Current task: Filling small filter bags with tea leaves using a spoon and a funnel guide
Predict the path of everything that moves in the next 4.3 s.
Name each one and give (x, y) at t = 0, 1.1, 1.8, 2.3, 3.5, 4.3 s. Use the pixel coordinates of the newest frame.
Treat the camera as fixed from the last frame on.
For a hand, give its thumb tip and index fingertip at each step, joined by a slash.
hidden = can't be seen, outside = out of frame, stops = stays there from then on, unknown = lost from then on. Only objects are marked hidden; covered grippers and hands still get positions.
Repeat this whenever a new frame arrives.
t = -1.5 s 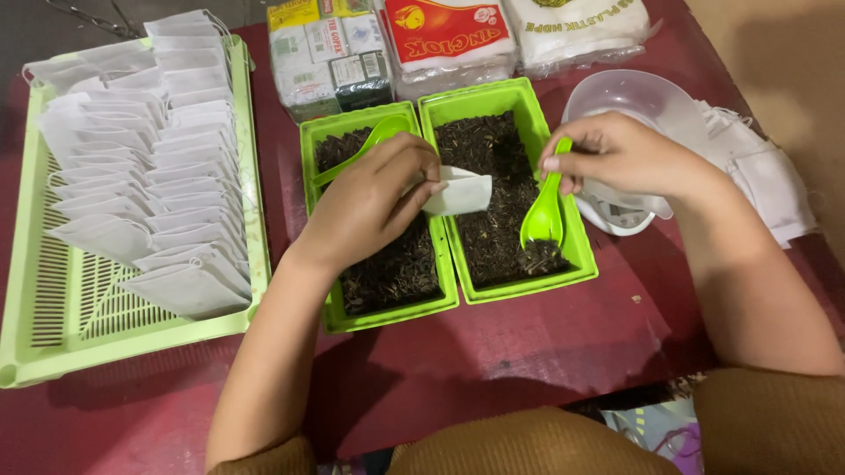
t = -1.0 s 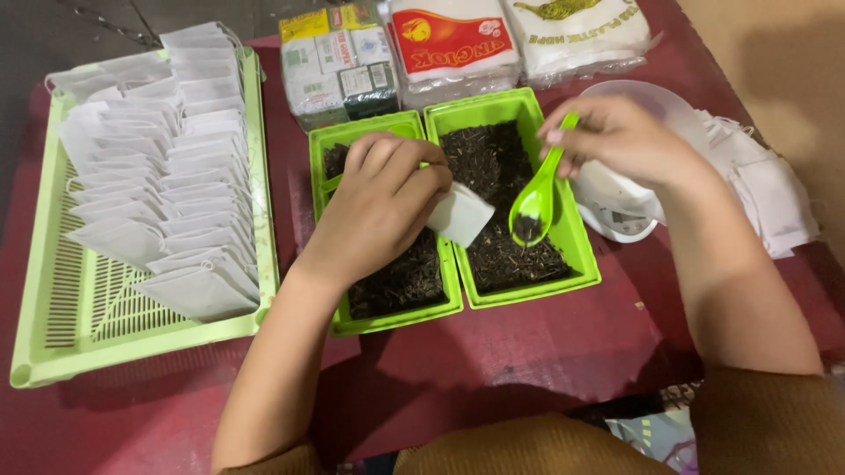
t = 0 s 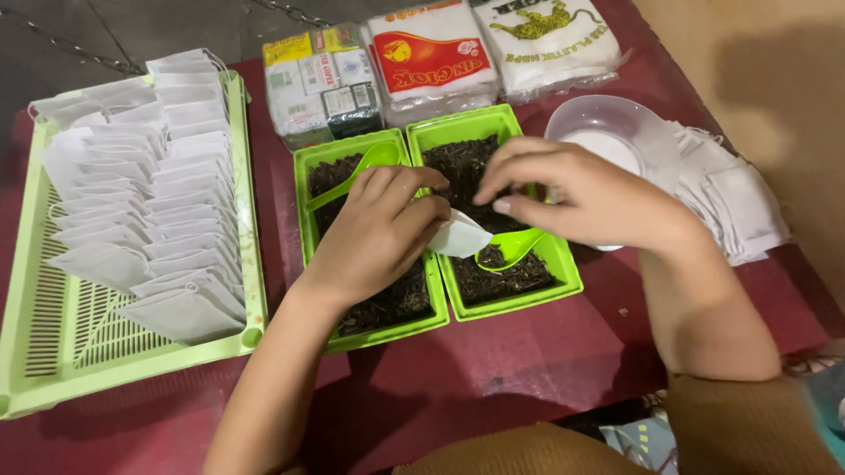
green plastic spoon: (522, 243) (522, 243) (522, 243) (521, 239) (483, 187) (483, 142)
white filter bag: (458, 235) (457, 221) (435, 217) (434, 216) (431, 228) (410, 210)
left hand: (440, 222)/(439, 214) (468, 275)/(462, 175) (452, 240)/(426, 149) (453, 239)/(425, 149) (459, 234)/(422, 144) (429, 234)/(397, 140)
right hand: (504, 210)/(485, 205) (455, 226)/(466, 214) (554, 211)/(534, 199) (556, 221)/(554, 218) (530, 201)/(519, 184) (514, 119)/(512, 116)

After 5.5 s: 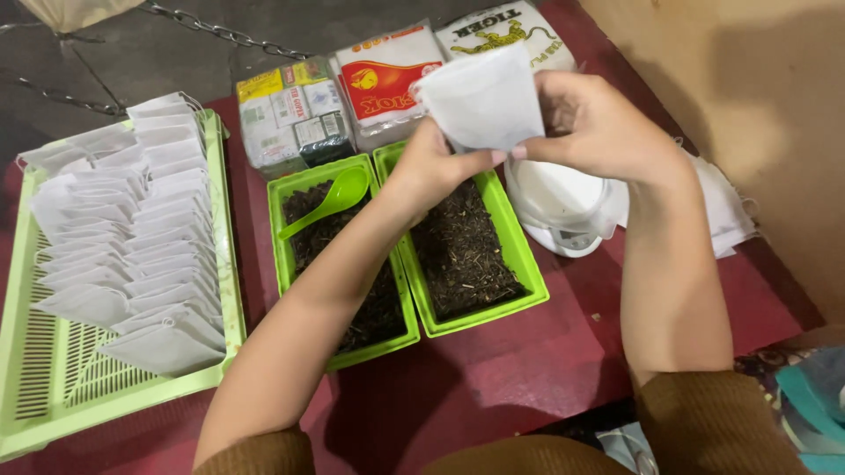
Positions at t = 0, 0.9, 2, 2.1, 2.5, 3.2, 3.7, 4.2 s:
white filter bag: (483, 102) (560, 116) (562, 132) (560, 132) (561, 132) (560, 132) (556, 124) (488, 104)
left hand: (505, 158)/(491, 108) (552, 138)/(551, 105) (527, 113)/(540, 75) (524, 112)/(532, 73) (526, 115)/(524, 85) (530, 128)/(527, 92) (545, 128)/(513, 69) (480, 130)/(472, 96)
right hand: (512, 153)/(505, 111) (579, 152)/(564, 140) (596, 119)/(599, 94) (597, 118)/(603, 93) (603, 111)/(608, 89) (585, 113)/(586, 92) (576, 99)/(579, 95) (490, 157)/(479, 116)

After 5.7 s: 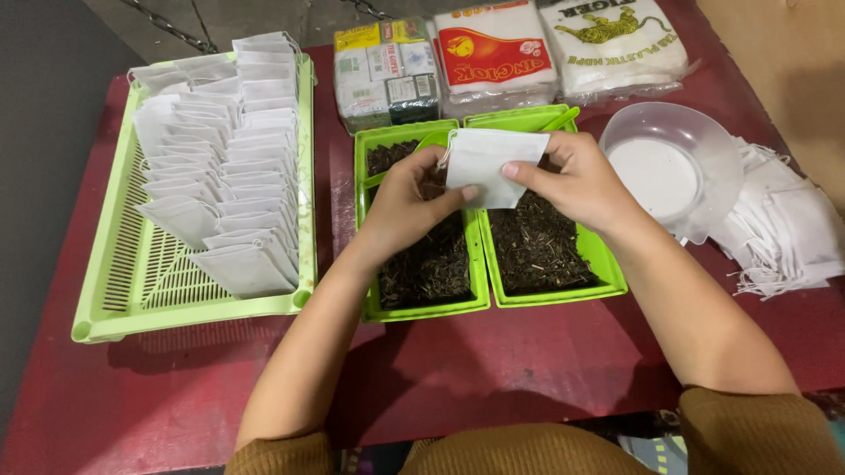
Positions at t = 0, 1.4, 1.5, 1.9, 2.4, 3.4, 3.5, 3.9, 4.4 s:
white filter bag: (491, 168) (481, 209) (464, 213) (190, 172) (152, 235) hidden hidden hidden hidden
left hand: (479, 192)/(470, 167) (457, 207)/(458, 202) (438, 209)/(437, 205) (140, 153)/(165, 138) (114, 238)/(127, 225) (243, 171)/(257, 145) (334, 159)/(353, 134) (626, 176)/(642, 159) (704, 200)/(711, 192)
right hand: (505, 173)/(499, 155) (517, 202)/(503, 198) (498, 204)/(484, 202) (225, 144)/(222, 131) (178, 222)/(178, 223) (359, 160)/(342, 132) (449, 145)/(433, 112) (750, 186)/(748, 194) (749, 203)/(757, 201)

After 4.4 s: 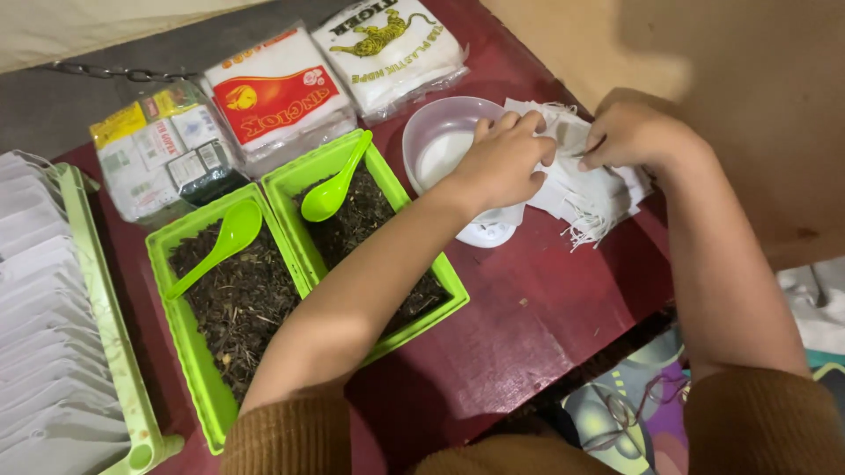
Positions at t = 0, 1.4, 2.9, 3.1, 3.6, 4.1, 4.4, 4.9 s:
white filter bag: (610, 172) (331, 242) (285, 307) (292, 317) (302, 309) (297, 284) (304, 290) (297, 305)
left hand: (537, 177)/(541, 168) (353, 215)/(318, 145) (270, 289)/(291, 278) (283, 303)/(299, 283) (294, 294)/(301, 285) (299, 291)/(298, 283) (301, 289)/(304, 277) (296, 293)/(298, 286)
right hand: (580, 162)/(588, 155) (353, 211)/(321, 179) (330, 265)/(319, 264) (330, 273)/(318, 273) (336, 275)/(334, 273) (335, 267)/(338, 258) (336, 262)/(333, 257) (327, 276)/(313, 271)

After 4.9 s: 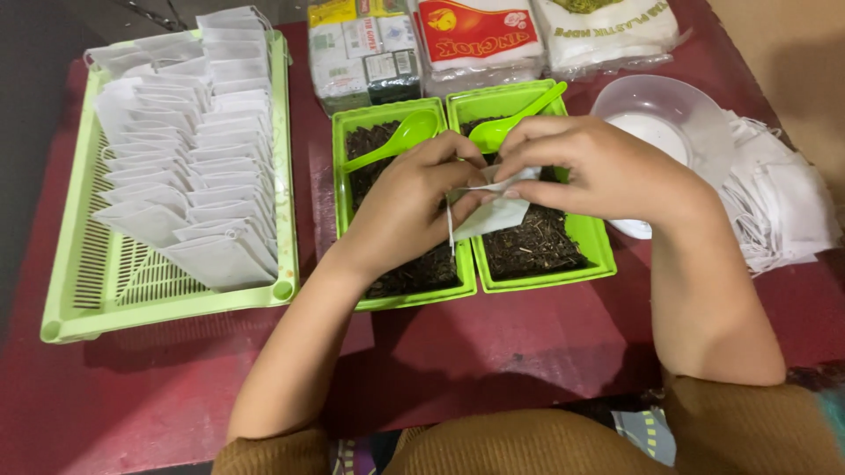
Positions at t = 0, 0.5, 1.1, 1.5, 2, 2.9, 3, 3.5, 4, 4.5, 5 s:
white filter bag: (490, 205) (489, 199) (479, 161) (487, 174) (479, 195) (477, 199) (483, 198) (486, 208) (488, 190) (491, 191) (483, 221)
left hand: (484, 195)/(488, 190) (481, 186)/(480, 177) (473, 199)/(480, 99) (474, 190)/(463, 96) (470, 191)/(474, 187) (472, 198)/(478, 193) (472, 198)/(476, 191) (475, 186)/(475, 183) (475, 192)/(483, 176) (480, 189)/(478, 177) (476, 174)/(468, 184)
right hand: (512, 192)/(496, 184) (514, 187)/(503, 173) (530, 168)/(531, 162) (523, 169)/(523, 167) (512, 184)/(512, 179) (513, 190)/(508, 184) (515, 190)/(512, 185) (516, 181)/(507, 177) (511, 186)/(511, 181) (517, 174)/(519, 175) (523, 203)/(517, 198)

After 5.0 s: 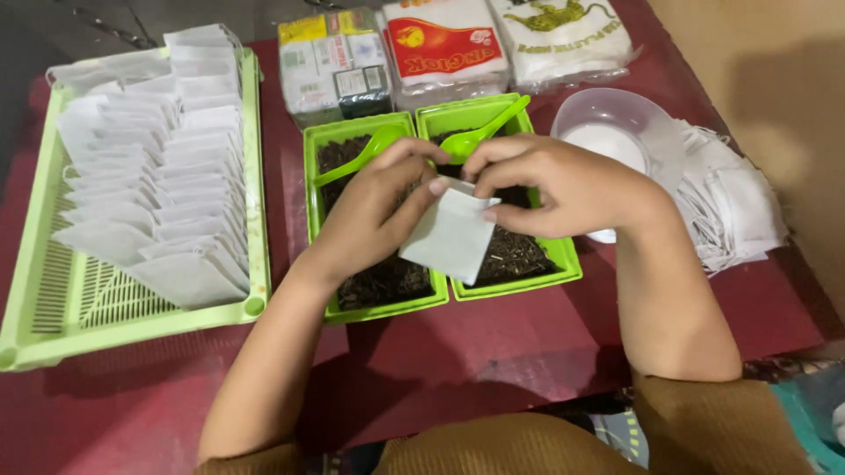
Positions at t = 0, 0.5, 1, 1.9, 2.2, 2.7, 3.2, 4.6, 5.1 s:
green plastic spoon: (481, 133) (481, 133) (481, 133) (481, 133) (481, 133) (487, 136) (487, 144) (517, 209) (505, 212)
white filter bag: (450, 231) (446, 225) (447, 200) (433, 204) (431, 190) (412, 179) (415, 176) (429, 190) (433, 198)
left hand: (442, 186)/(435, 195) (449, 204)/(452, 186) (467, 234)/(448, 133) (454, 238)/(462, 151) (441, 218)/(453, 140) (422, 212)/(433, 137) (424, 208)/(435, 148) (441, 214)/(452, 164) (442, 223)/(458, 168)
right hand: (488, 213)/(482, 208) (484, 205)/(474, 201) (460, 202)/(467, 199) (468, 217)/(461, 219) (488, 181)/(471, 181) (514, 143)/(496, 121) (520, 144)/(512, 126) (515, 208)/(506, 209) (501, 208)/(492, 209)

